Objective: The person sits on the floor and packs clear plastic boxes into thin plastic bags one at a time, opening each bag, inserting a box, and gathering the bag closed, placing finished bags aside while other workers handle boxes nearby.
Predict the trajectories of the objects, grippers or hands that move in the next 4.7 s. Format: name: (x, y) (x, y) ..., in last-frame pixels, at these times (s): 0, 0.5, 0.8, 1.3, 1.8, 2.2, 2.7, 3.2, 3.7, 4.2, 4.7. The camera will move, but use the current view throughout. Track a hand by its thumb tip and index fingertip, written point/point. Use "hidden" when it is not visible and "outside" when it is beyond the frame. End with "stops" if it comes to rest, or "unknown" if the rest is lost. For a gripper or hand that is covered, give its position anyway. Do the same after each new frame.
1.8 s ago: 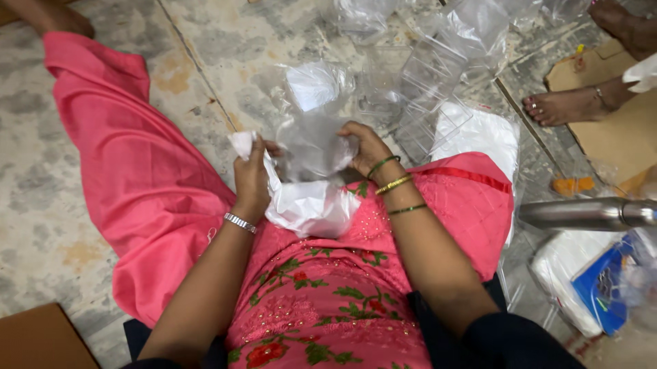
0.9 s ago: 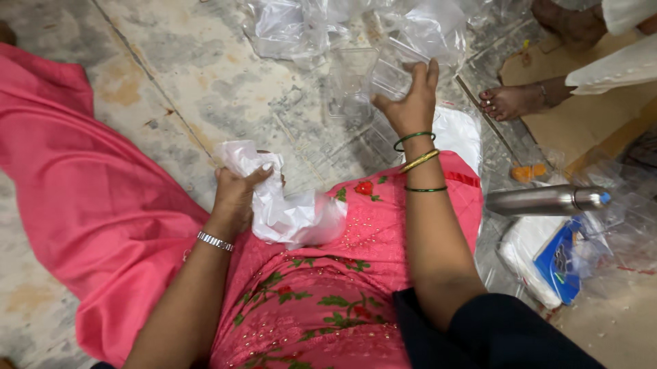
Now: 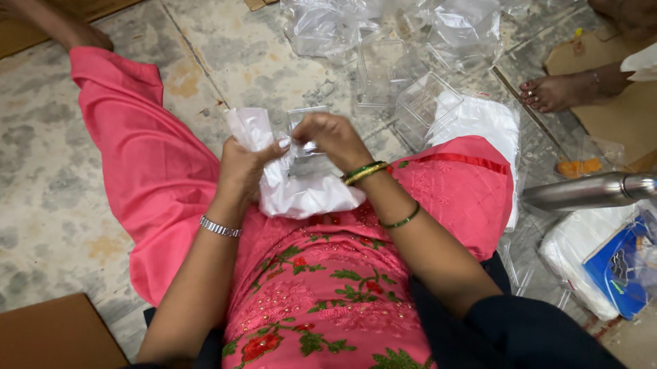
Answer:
bunch of thin plastic bags: (287, 184) (288, 173) (276, 156) (285, 156) (285, 163) (270, 163) (295, 174) (288, 190) (302, 207) (300, 208) (310, 217)
clear plastic box: (310, 131) (310, 131) (310, 131) (310, 131) (310, 131) (310, 131) (310, 131) (310, 131) (318, 149) (314, 130) (280, 163)
thin clear plastic bag: hidden hidden hidden hidden hidden (303, 151) (313, 152) (316, 161) (316, 137) (310, 114) (256, 165)
left hand: (287, 145)/(278, 137) (288, 136)/(286, 133) (274, 130)/(267, 119) (279, 124)/(278, 116) (269, 128)/(275, 125) (269, 131)/(256, 121) (283, 135)/(283, 128) (277, 146)/(285, 141) (294, 141)/(297, 139) (270, 133)/(278, 125) (294, 152)/(304, 149)
right hand: (303, 147)/(302, 144) (304, 139)/(308, 135) (321, 130)/(321, 126) (329, 120)/(324, 120) (325, 120)/(321, 138) (327, 135)/(323, 121) (337, 114)/(333, 128) (382, 109)/(373, 132) (335, 118)/(331, 120) (338, 113)/(321, 115) (318, 149)/(299, 127)

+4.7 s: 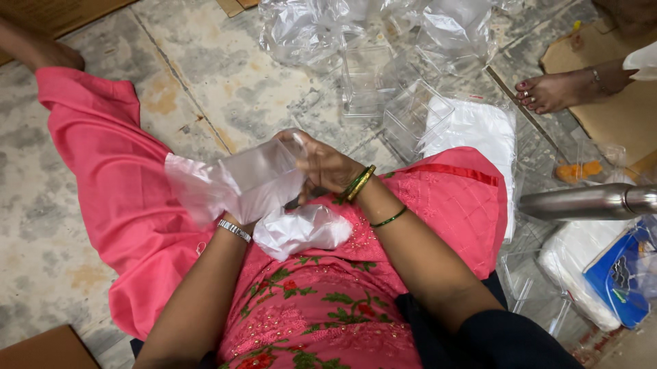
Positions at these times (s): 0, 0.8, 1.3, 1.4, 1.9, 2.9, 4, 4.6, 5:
bunch of thin plastic bags: (298, 231) (301, 216) (291, 214) (290, 215) (287, 205) (300, 212) (306, 228) (303, 225) (287, 209)
clear plastic box: (262, 179) (302, 73) stops
thin clear plastic bag: (236, 184) (297, 73) stops
clear plastic box: (368, 80) (368, 80) (302, 158) (298, 161) (298, 161) (298, 161) (307, 125) (287, 110) (287, 110)
thin clear plastic bag: hidden hidden hidden hidden (273, 193) (296, 152) (306, 117) (286, 111) (286, 111)
clear plastic box: (416, 118) (416, 118) (416, 118) (416, 118) (416, 118) (416, 118) (416, 118) (416, 118) (329, 133)
left hand: (278, 164)/(290, 159) (293, 165)/(293, 148) (278, 157)/(274, 122) (276, 159)/(271, 124) (257, 142)/(258, 140) (259, 133)/(274, 131) (301, 181)/(293, 177) (273, 161)/(287, 159) (260, 153)/(265, 142)
right hand: (301, 166)/(280, 141) (360, 77)/(400, 34) (313, 156)/(319, 127) (306, 143)/(314, 121) (309, 137)/(309, 142) (315, 116)/(320, 133) (305, 133)/(313, 128) (416, 87)/(444, 83) (331, 120)/(353, 128)

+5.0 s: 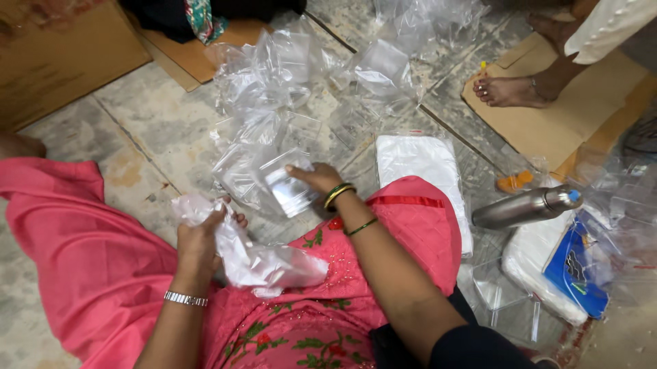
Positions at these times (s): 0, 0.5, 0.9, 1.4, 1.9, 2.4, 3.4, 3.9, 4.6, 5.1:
bunch of thin plastic bags: (257, 261) (258, 259) (272, 249) (279, 259) (280, 258) (273, 247) (260, 236) (271, 254) (253, 268) (228, 274)
clear plastic box: (289, 182) (269, 193) stops
thin clear plastic bag: hidden hidden hidden hidden hidden hidden hidden hidden (286, 230) (264, 222)
left hand: (224, 211)/(228, 200) (221, 200)/(211, 190) (245, 205)/(237, 196) (244, 206)/(252, 202) (259, 205)/(253, 191) (243, 200)/(236, 186) (262, 205)/(258, 194) (272, 209)/(279, 203) (253, 202)/(256, 196) (199, 195)/(219, 196)
right hand: (291, 170)/(314, 174) (263, 197)/(266, 196) (283, 184)/(281, 181) (310, 167)/(300, 175) (286, 188)/(285, 180) (292, 183)/(286, 176) (282, 208)/(274, 180) (295, 174)/(288, 182) (274, 209)/(274, 210) (295, 196)/(295, 208)

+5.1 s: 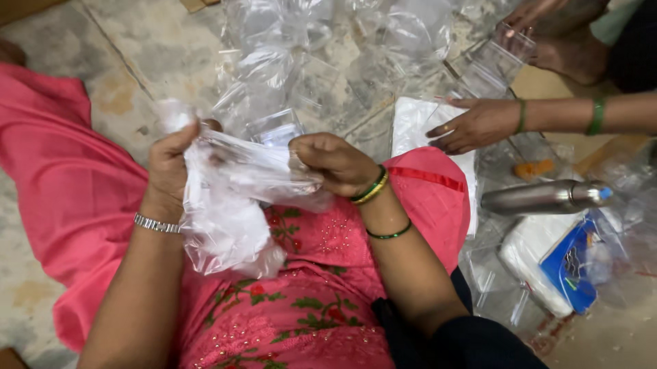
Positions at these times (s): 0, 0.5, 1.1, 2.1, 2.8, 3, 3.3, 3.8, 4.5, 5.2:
bunch of thin plastic bags: (224, 220) (258, 223) (261, 217) (227, 216) (224, 223) (220, 219) (231, 217) (231, 219) (230, 220) (240, 220)
clear plastic box: (277, 133) (277, 133) (277, 133) (249, 180) (284, 60) (296, 59) (296, 59) hidden hidden hidden
thin clear plastic bag: (267, 172) (277, 137) (306, 150) (240, 191) (248, 53) (269, 53) stops
clear plastic box: hidden hidden hidden hidden hidden hidden (275, 103) (230, 129) stops
clear plastic box: hidden hidden hidden hidden hidden hidden hidden (260, 91) (240, 98) (240, 98)
clear plastic box: hidden hidden hidden hidden hidden hidden hidden hidden (421, 123) (348, 118)
left hand: (198, 133)/(220, 138) (242, 132)/(255, 138) (239, 119)/(252, 122) (199, 148)/(201, 154) (205, 143)/(203, 146) (218, 154)/(207, 139) (221, 155)/(220, 149) (217, 154)/(219, 148) (220, 152)/(221, 146) (226, 150)/(227, 144)
right hand: (305, 149)/(302, 162) (316, 110)/(316, 90) (307, 98)/(306, 106) (248, 157)/(244, 145) (284, 15)/outside (312, 16)/outside (321, 102)/(328, 81) (325, 109)/(341, 82) (411, 100)/(438, 75) (368, 113)/(372, 83)

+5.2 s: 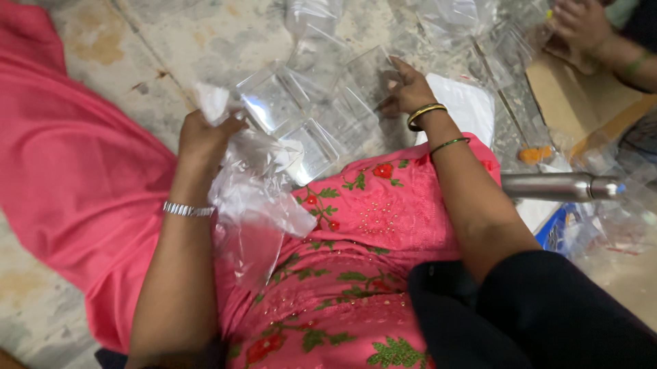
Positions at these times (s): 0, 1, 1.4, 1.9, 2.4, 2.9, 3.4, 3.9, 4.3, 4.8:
bunch of thin plastic bags: (257, 195) (277, 216) (285, 231) (298, 194) (298, 182) (317, 192) (286, 203) (288, 177) (284, 152) (290, 161)
clear plastic box: (308, 154) (308, 154) (308, 154) (308, 154) (308, 154) (338, 148) (314, 200) (312, 8) (308, 2) outside
thin clear plastic bag: hidden (313, 175) (315, 208) (324, 137) (324, 129) (327, 140) (288, 206) outside outside outside
clear plastic box: (272, 100) (272, 100) (272, 100) (272, 100) (272, 100) (272, 100) (272, 100) (272, 100) (263, 107) (283, 119)
clear plastic box: (364, 87) (343, 75) stops
left hand: (241, 117)/(240, 109) (266, 133)/(257, 131) (267, 172)/(271, 169) (298, 120)/(290, 127) (310, 93)/(291, 97) (297, 107)/(295, 127) (283, 129)/(283, 138) (256, 123)/(244, 108) (229, 99)/(245, 77) (250, 108)/(267, 77)
right hand: (387, 85)/(393, 51) (328, 132)/(324, 124) (342, 136)/(339, 153) (351, 109)/(360, 100) (351, 97)/(348, 91) (342, 97)/(324, 96) (336, 142)/(297, 149) outside outside (292, 114)/(294, 118)

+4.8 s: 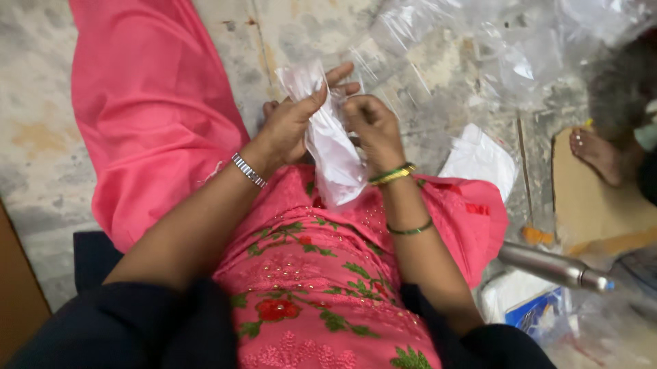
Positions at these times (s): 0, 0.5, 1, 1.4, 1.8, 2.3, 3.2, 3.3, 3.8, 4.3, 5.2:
bunch of thin plastic bags: (331, 144) (324, 145) (320, 156) (314, 150) (309, 156) (303, 144) (317, 150) (323, 144) (324, 135) (319, 152) (314, 182)
clear plastic box: (344, 103) (338, 106) (338, 106) (338, 106) (315, 99) (335, 108) (345, 77) (385, 19) (420, 11) stops
thin clear plastic bag: hidden (356, 115) (346, 126) (324, 95) (313, 101) (312, 107) (325, 72) (375, 8) (417, 10) stops
clear plastic box: (370, 59) (370, 59) (370, 59) (370, 59) (370, 59) (370, 59) (370, 59) (370, 59) (359, 64) (320, 62) (322, 131)
left hand: (321, 82)/(343, 65) (327, 99)/(320, 88) (313, 103)/(319, 106) (298, 72)/(298, 78) (297, 75)/(300, 86) (292, 92)/(305, 83) (306, 76)/(304, 75) (309, 74)/(303, 74) (305, 68)/(319, 70) (305, 72)/(307, 76) (286, 96)/(318, 104)
right hand: (349, 105)/(349, 110) (382, 115)/(381, 110) (384, 108)/(371, 128) (356, 72)/(371, 59) (332, 72)/(336, 66) (365, 89)/(346, 78) (376, 47)/(360, 51) (414, 7)/(401, 19) (362, 73)/(397, 58) (336, 63)/(350, 50) (380, 113)/(378, 94)

